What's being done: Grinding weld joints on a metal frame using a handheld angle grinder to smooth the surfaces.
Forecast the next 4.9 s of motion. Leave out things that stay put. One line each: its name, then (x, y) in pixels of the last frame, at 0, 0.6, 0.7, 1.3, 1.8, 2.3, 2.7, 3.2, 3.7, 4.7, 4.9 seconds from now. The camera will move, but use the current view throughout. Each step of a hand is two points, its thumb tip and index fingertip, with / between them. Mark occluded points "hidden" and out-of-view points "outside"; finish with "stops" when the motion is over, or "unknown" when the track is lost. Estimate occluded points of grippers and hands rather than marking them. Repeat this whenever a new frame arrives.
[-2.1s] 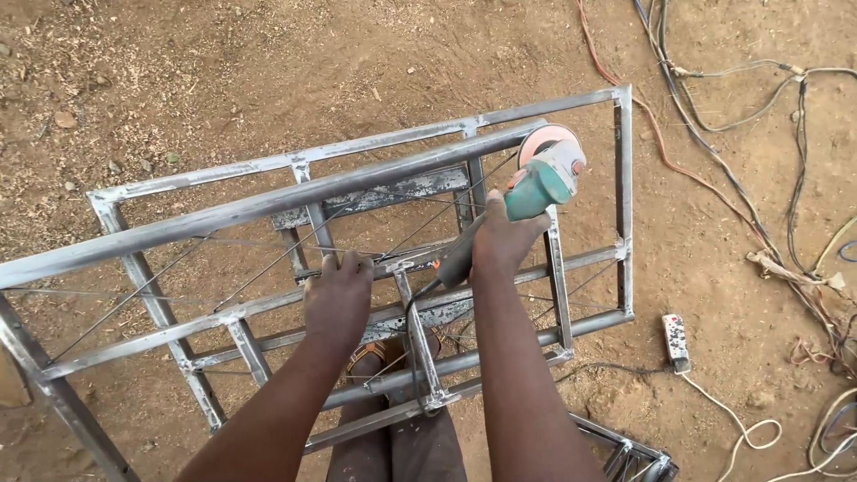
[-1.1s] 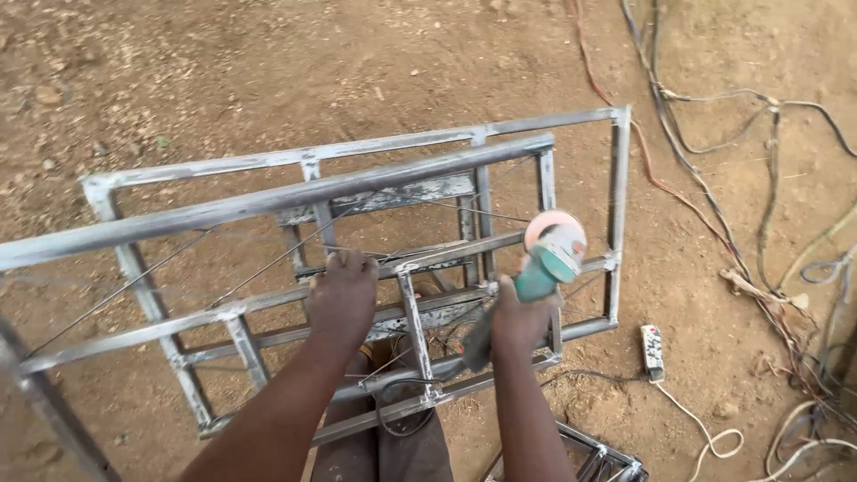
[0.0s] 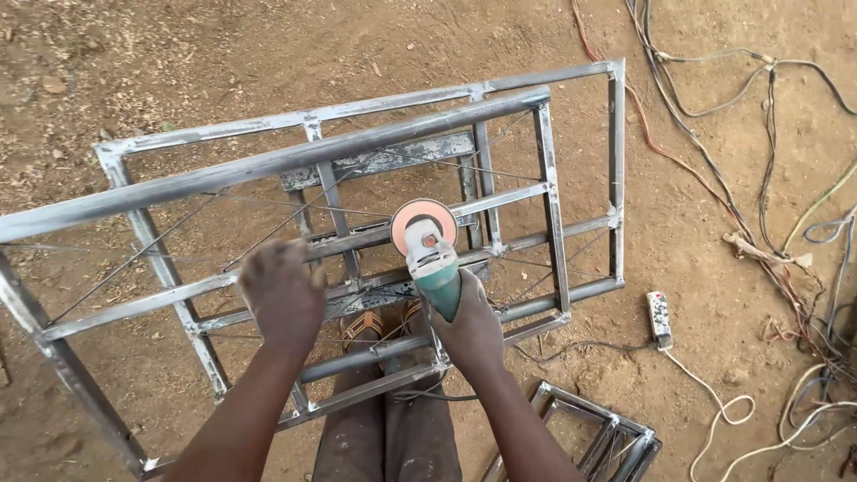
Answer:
teal angle grinder with pink disc: (435, 270) (416, 271) (396, 277) (421, 268) (385, 289) (236, 329) (153, 362) (174, 352) (79, 373) (74, 407) (56, 384)
welded metal frame with round top rail: (341, 241) (334, 246) (328, 246) (330, 248) (329, 242) (322, 251) (304, 263) (285, 277) (307, 260) stops
left hand: (319, 268)/(303, 252) (286, 344)/(270, 334) (287, 346)/(269, 336) (302, 375)/(286, 352) (137, 420)/(99, 403) (135, 413)/(123, 396) (128, 415)/(125, 396) (118, 421)/(122, 401) (134, 407)/(136, 385) (149, 451)/(178, 442) (151, 443)/(172, 433)
right hand: (431, 310)/(460, 271) (403, 322)/(439, 282) (394, 329)/(425, 283) (397, 316)/(436, 281) (365, 339)/(403, 304) (209, 381)/(259, 334) (141, 421)/(189, 363) (163, 405)/(205, 362) (79, 430)/(118, 369) (99, 452)/(106, 383) (88, 435)/(95, 370)

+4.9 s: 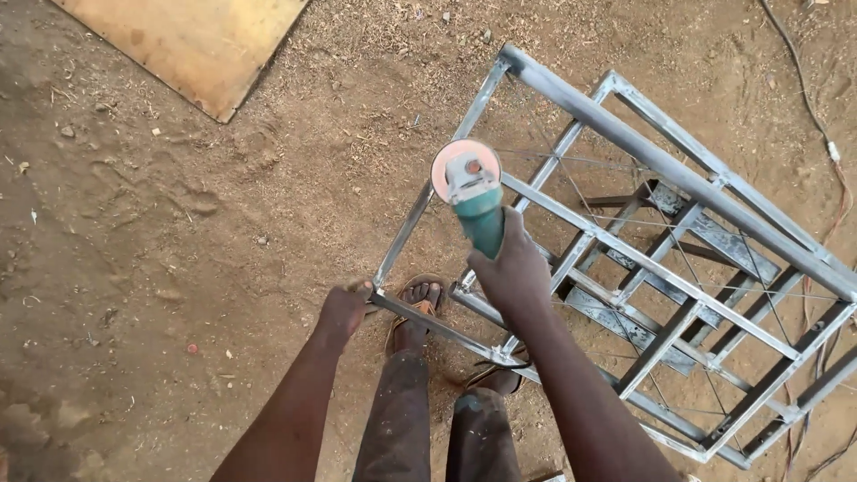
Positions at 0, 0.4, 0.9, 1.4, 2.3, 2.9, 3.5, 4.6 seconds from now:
teal angle grinder with pink disc: (477, 204) (525, 179) (527, 182) (550, 162) (471, 246) (486, 368) (505, 389) (622, 467)
welded metal frame with round top rail: (645, 264) (688, 254) (689, 257) (686, 249) (685, 253) (691, 251) (693, 262) (701, 267)
left hand: (374, 280)/(373, 283) (385, 253)/(384, 251) (417, 290)/(418, 260) (419, 291)/(423, 259) (429, 303)/(430, 269) (428, 171)/(424, 203) (442, 186)/(430, 205) (559, 303)/(546, 289)
right hand: (472, 259)/(498, 216) (515, 229)/(548, 188) (517, 236)/(549, 187) (533, 215)/(568, 175) (476, 301)/(497, 250) (465, 400)/(503, 377) (489, 420)/(521, 396) outside/(616, 476)

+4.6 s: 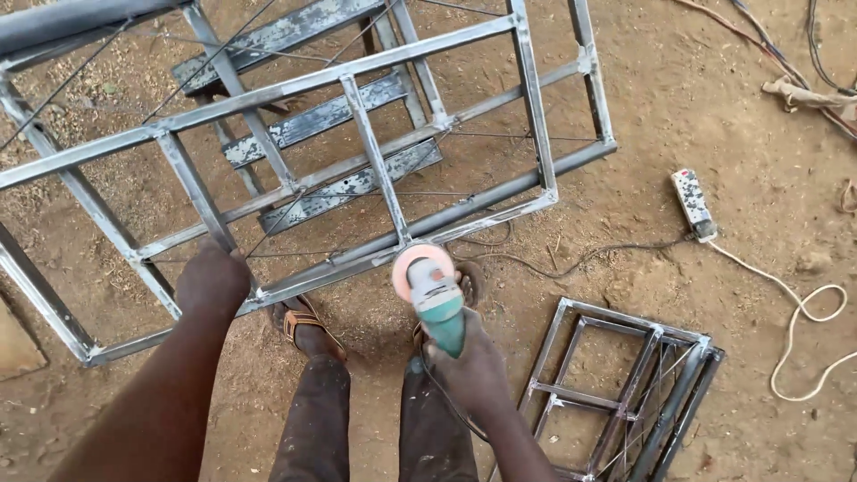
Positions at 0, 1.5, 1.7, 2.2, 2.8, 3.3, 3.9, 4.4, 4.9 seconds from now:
teal angle grinder with pink disc: (439, 308) (432, 301) (434, 297) (433, 302) (429, 304) (432, 299) (413, 299) (412, 309) (384, 323)
left hand: (237, 255)/(229, 253) (442, 326)/(435, 328) (446, 325)/(437, 329) (450, 331)/(440, 339) (451, 332)/(436, 347) (449, 325)/(432, 342) (434, 329)/(400, 336) (449, 330)/(412, 337) (405, 335)/(412, 338)
right hand: (428, 348)/(452, 316) (444, 325)/(442, 334) (451, 318)/(443, 333) (438, 335)/(449, 326) (436, 331)/(445, 324) (434, 331)/(446, 322) (418, 333)/(418, 323) (431, 341)/(442, 322) (410, 352)/(431, 322)

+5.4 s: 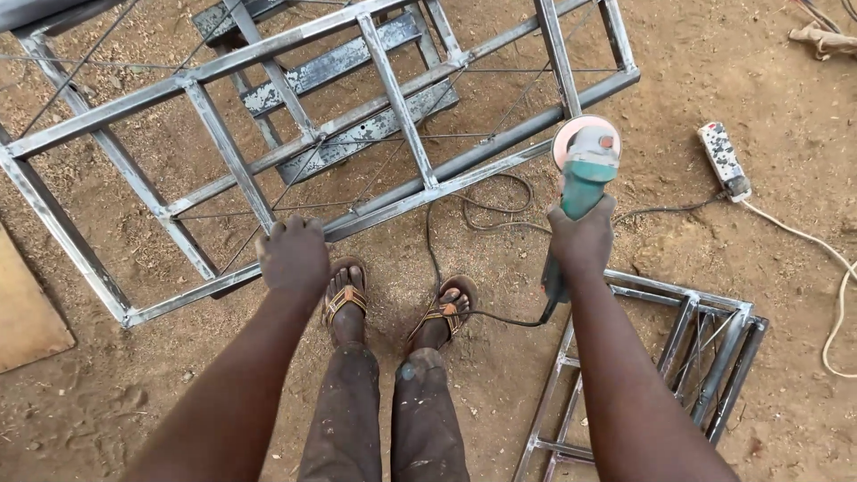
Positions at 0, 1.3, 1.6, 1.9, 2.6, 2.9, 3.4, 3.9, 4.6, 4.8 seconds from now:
teal angle grinder with pink disc: (587, 178) (400, 140) (399, 203) (300, 191) (299, 221) (389, 247) (444, 290) (486, 320) (481, 334) (480, 330)
welded metal frame with round top rail: (276, 44) (275, 46) (275, 46) (269, 42) (262, 43) (266, 43) (283, 54) (220, 73) outside outside
left hand: (332, 251)/(318, 232) (254, 186)/(232, 191) (214, 204)/(217, 207) (171, 274)/(129, 286) (140, 274)/(143, 271) (126, 188)/(133, 203) outside (70, 40)/(83, 20) outside outside
right hand: (552, 208)/(596, 197) (389, 196)/(420, 162) (377, 253)/(420, 218) (320, 232)/(323, 177) (326, 256)/(321, 202) (376, 297)/(396, 279) (410, 324)/(440, 306) (447, 358)/(484, 327) (450, 380)/(479, 355) (448, 375)/(471, 350)

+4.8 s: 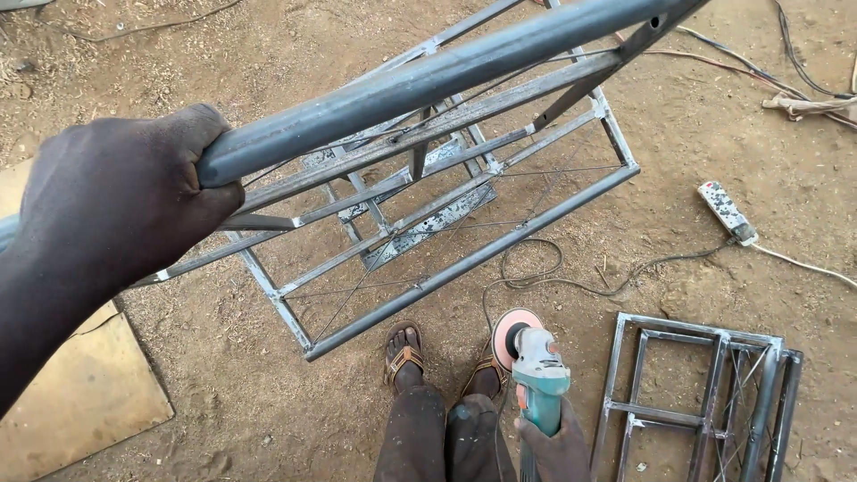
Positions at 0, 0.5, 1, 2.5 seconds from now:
teal angle grinder with pink disc: (540, 379) (524, 278) (531, 158) (523, 156)
welded metal frame with round top rail: (341, 163) (328, 145) (364, 85) (373, 99)
left hand: (225, 192)/(209, 169) (436, 76)/(374, 77) (384, 55)/(340, 52) (393, 82)/(350, 70)
right hand: (520, 418)/(534, 396) (506, 315)/(524, 301) (515, 191)/(527, 188) (506, 187)/(527, 184)

